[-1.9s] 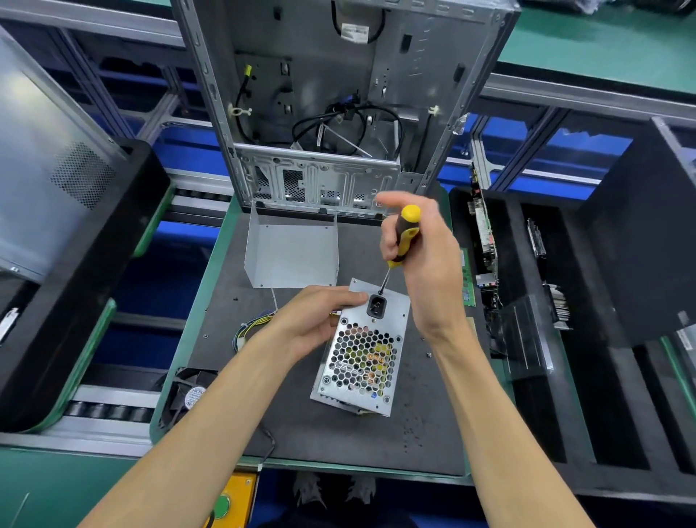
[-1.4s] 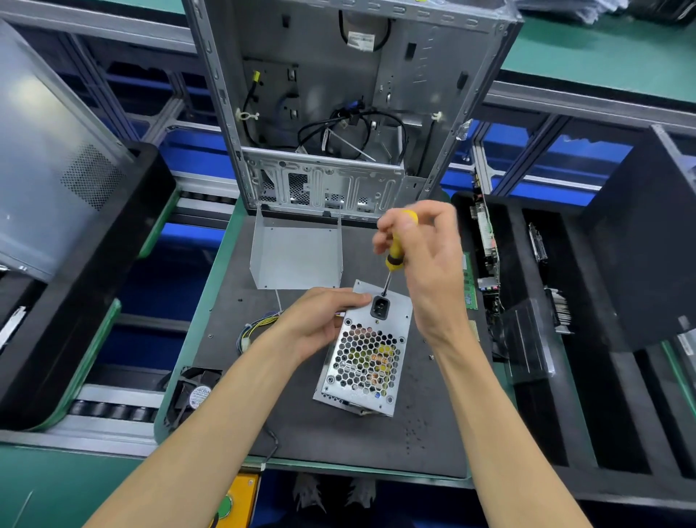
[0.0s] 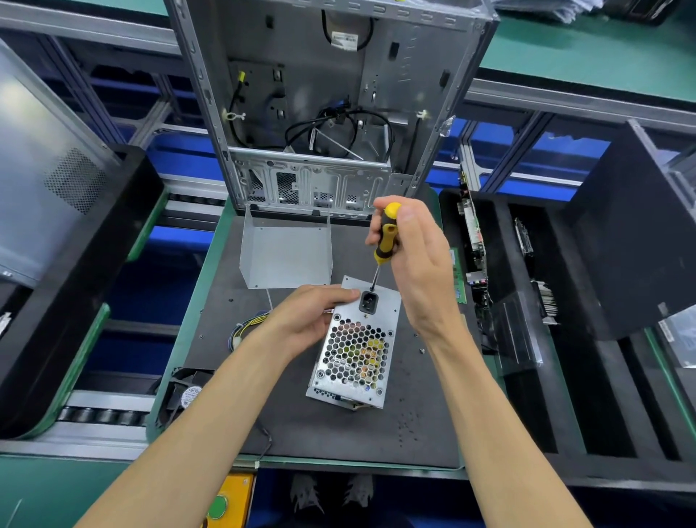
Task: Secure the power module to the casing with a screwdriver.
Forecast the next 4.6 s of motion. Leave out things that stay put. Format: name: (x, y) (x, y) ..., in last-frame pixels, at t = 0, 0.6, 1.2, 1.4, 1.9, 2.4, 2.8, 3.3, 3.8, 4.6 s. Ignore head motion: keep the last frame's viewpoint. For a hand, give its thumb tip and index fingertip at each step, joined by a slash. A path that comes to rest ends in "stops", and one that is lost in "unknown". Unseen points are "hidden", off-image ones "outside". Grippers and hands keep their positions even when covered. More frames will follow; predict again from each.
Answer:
yellow and black screwdriver: (385, 242) (391, 244) (303, 252) (269, 261) (259, 256) (308, 247) (403, 257) (454, 293) (459, 293) (437, 282)
small black screw: hidden hidden hidden hidden hidden hidden (334, 269) (382, 300) (386, 295) (384, 308)
left hand: (359, 298)/(367, 300) (359, 297)/(367, 300) (218, 306)/(229, 306) (177, 325)/(188, 318) (195, 314)/(200, 311) (235, 277)/(237, 279) (326, 270)/(334, 270) (374, 305)/(381, 306) (375, 296)/(382, 298) (360, 315)/(371, 319)
right hand: (398, 208)/(370, 207) (407, 210)/(390, 207) (329, 197)/(329, 215) (294, 212)/(290, 227) (281, 214)/(279, 225) (338, 206)/(335, 220) (450, 223)/(443, 237) (508, 261)/(501, 279) (513, 263)/(507, 279) (468, 238)/(474, 260)

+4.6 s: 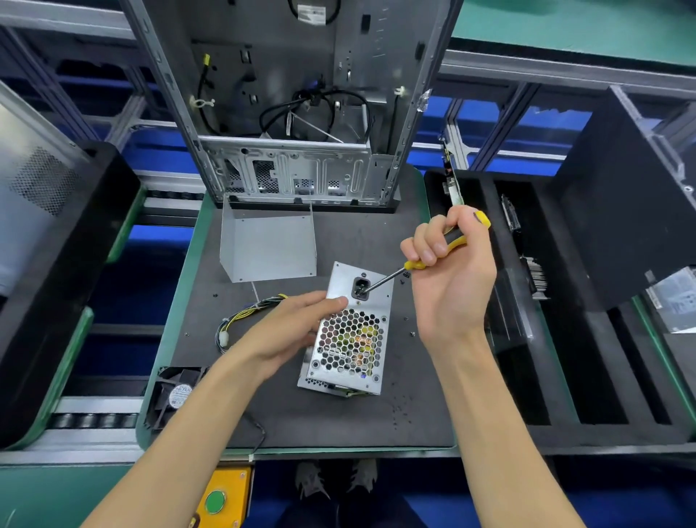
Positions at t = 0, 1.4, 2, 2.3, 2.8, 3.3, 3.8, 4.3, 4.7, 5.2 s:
yellow and black screwdriver: (418, 262) (387, 255) (363, 242) (359, 245) (355, 250) (364, 252) stops
small black screw: (365, 292) (353, 301) stops
left hand: (345, 302)/(356, 305) (338, 303)/(349, 313) stops
right hand: (447, 214)/(454, 237) (381, 223)/(383, 237) (375, 208)/(337, 211) (366, 204)/(341, 204) (355, 218)/(343, 225) (353, 219)/(348, 218) (378, 212)/(334, 222) (367, 218)/(350, 217) (359, 221)/(351, 212) (363, 219)/(341, 211)

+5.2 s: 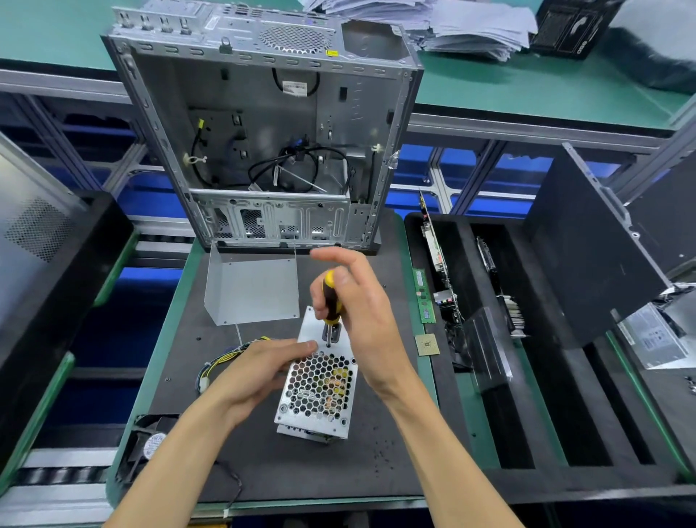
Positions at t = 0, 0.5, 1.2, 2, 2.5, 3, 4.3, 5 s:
yellow and black screwdriver: (332, 302) (340, 300) (339, 304) (335, 305) (389, 317) (410, 360) (388, 365) (405, 341)
metal power supply module with wires: (319, 379) (319, 377) (317, 379) (318, 377) (325, 375) (359, 387) (326, 387) (325, 395)
left hand: (317, 346)/(326, 358) (318, 345)/(326, 357) (317, 344)/(327, 357) (316, 346)/(325, 359) (314, 345)/(302, 374) (362, 367)/(362, 388) (287, 393)/(287, 400) (287, 356)/(277, 377)
right hand: (332, 271)/(313, 263) (344, 269)/(310, 263) (318, 281)/(316, 288) (340, 261)/(327, 286) (371, 272)/(378, 310) (379, 338)/(394, 328) (365, 365)/(375, 338) (381, 328)/(384, 340)

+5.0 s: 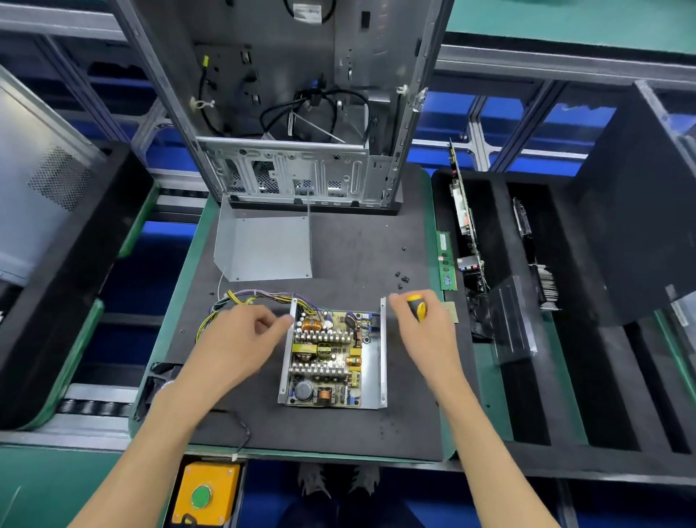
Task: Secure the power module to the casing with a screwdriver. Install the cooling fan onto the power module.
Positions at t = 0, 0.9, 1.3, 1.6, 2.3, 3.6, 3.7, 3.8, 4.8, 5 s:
yellow and black screwdriver: (418, 308) (374, 262) (369, 263) (364, 270) (372, 296) stops
black cooling fan: (159, 388) (159, 388) (159, 388) (159, 388) (159, 388) (230, 315) (266, 310) (310, 293) (371, 325) (375, 320)
left hand: (293, 315)/(283, 336) (350, 267)/(352, 266) (342, 264)/(350, 260) (336, 269)/(347, 267) (184, 337)/(179, 315) (234, 356)/(236, 278) (267, 353)/(270, 272) (304, 330)/(289, 275) (359, 294)/(345, 269) (342, 280)/(339, 262)
right hand: (393, 293)/(397, 306) (387, 266)/(381, 266) (381, 275)/(375, 263) (375, 280)/(370, 271) (202, 333)/(190, 323) (243, 304)/(250, 276) (270, 316)/(290, 267) (304, 308)/(339, 259) (348, 335)/(372, 336) (354, 333)/(382, 341)

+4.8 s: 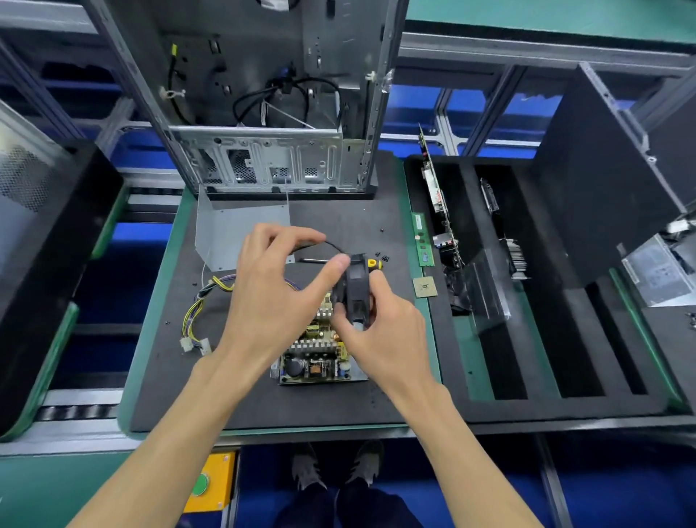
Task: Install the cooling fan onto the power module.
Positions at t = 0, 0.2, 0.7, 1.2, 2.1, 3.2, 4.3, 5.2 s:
black cooling fan: (356, 290) (359, 285) (342, 297) (352, 337) (358, 339) (318, 294) (359, 336) (359, 346)
left hand: (342, 258)/(327, 238) (326, 247)/(322, 230) (338, 267)/(350, 261) (352, 298)/(352, 305) (364, 366)/(358, 296) (320, 319)/(314, 264) (371, 375)/(361, 303) (321, 282)/(332, 264)
right hand: (334, 303)/(357, 301) (340, 300)/(367, 305) (315, 335)/(339, 328) (383, 303)/(382, 302) (367, 315)/(368, 313) (367, 300)/(368, 295) (363, 299)/(366, 297) (359, 303)/(365, 294)

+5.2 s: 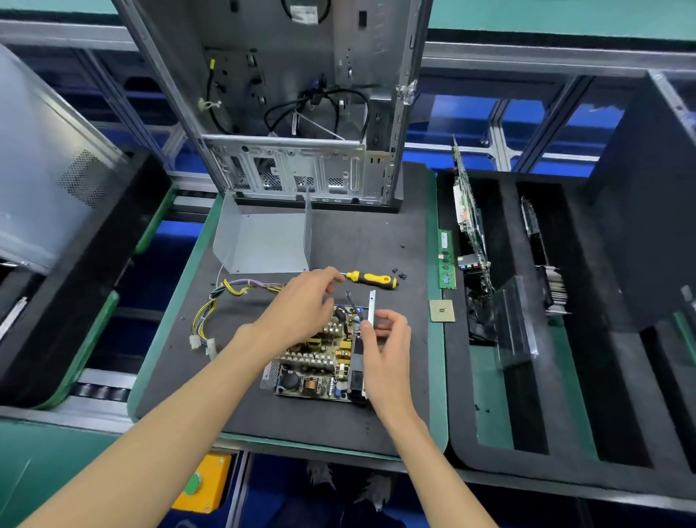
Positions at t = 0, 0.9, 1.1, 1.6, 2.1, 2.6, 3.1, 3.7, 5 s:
left hand: (328, 296)/(342, 278) (338, 297)/(348, 298) (338, 292)/(350, 298) (346, 296)/(356, 302) (348, 296)/(355, 301) (348, 302)/(355, 305) (353, 305)/(356, 309) (345, 297)/(349, 299) (346, 300)/(348, 301)
right hand: (364, 323)/(371, 313) (362, 302)/(365, 288) (355, 316)/(368, 285) (353, 338)/(372, 282) (354, 337)/(370, 282) (355, 336)/(371, 280) (356, 335)/(370, 280) (357, 339)/(364, 288) (358, 347)/(363, 291)

